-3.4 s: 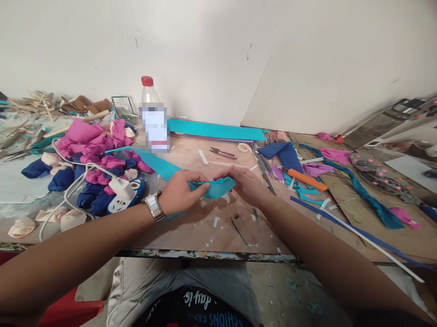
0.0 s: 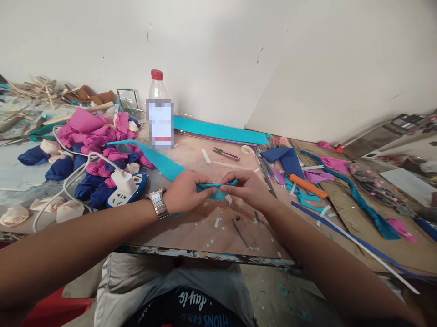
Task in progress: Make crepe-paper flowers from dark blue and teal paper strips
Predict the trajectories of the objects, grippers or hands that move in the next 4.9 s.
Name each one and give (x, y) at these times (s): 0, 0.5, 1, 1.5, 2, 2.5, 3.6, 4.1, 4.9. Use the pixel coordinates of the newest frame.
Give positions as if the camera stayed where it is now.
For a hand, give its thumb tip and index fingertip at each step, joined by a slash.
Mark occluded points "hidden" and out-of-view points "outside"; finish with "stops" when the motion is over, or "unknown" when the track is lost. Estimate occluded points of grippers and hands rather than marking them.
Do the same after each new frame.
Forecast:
teal crepe-paper strip: (173, 170) (172, 171) (172, 172) (172, 170) (183, 162) (185, 162) (173, 166) (171, 166) (169, 167)
left hand: (220, 189)/(215, 193) (213, 187)/(216, 192) (213, 188)/(215, 192) (211, 189)/(213, 190) (221, 186)/(208, 191) (228, 196)/(216, 207) (219, 188)/(217, 189) (214, 183)/(213, 188) (209, 188)/(216, 187)
right hand: (218, 189)/(220, 187) (220, 188)/(219, 188) (221, 189)/(219, 189) (222, 184)/(221, 183) (230, 170)/(233, 167) (229, 175)/(231, 171) (218, 189)/(218, 188) stops

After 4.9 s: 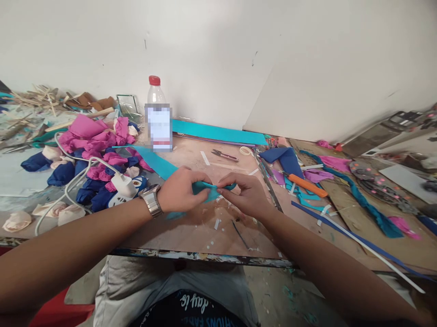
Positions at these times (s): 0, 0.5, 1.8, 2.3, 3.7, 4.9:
left hand: (207, 190)/(215, 189) (213, 188)/(216, 189) stops

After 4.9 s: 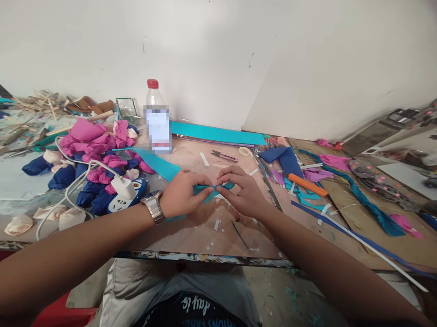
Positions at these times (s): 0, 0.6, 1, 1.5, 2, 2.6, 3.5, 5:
left hand: (214, 189)/(215, 191) (214, 191)/(214, 192) (215, 191)/(214, 195) (216, 194)/(214, 194) (215, 193)/(213, 195) (213, 189)/(212, 194) (210, 191)/(205, 199) (213, 187)/(212, 195)

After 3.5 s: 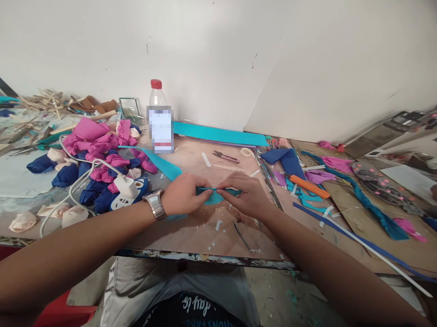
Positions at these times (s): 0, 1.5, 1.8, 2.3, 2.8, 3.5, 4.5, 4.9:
left hand: (212, 192)/(207, 199) (215, 188)/(214, 195) (214, 189)/(215, 195) (214, 192)/(212, 195) (216, 191)/(212, 195) (216, 193)/(214, 196) (217, 195)/(214, 200) (210, 190)/(212, 195)

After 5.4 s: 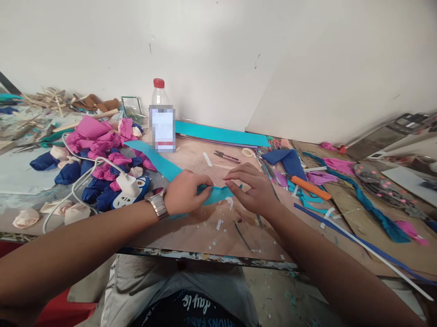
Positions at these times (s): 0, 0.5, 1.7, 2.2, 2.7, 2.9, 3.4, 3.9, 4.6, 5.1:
left hand: (211, 188)/(214, 191) (211, 185)/(212, 186) (211, 181)/(211, 183) (213, 177)/(213, 180) (212, 176)/(212, 179) (212, 180)/(213, 177) (209, 177)/(211, 176) (214, 183)/(215, 179) (216, 192)/(215, 197) (215, 191)/(214, 198)
right hand: (225, 182)/(222, 182) (221, 188)/(222, 191) (228, 185)/(229, 190) (229, 181)/(229, 185) (229, 179)/(230, 184) (228, 180)/(229, 186) (227, 182)/(228, 187) (224, 185)/(225, 190) (220, 191)/(219, 192) (219, 191)/(218, 191)

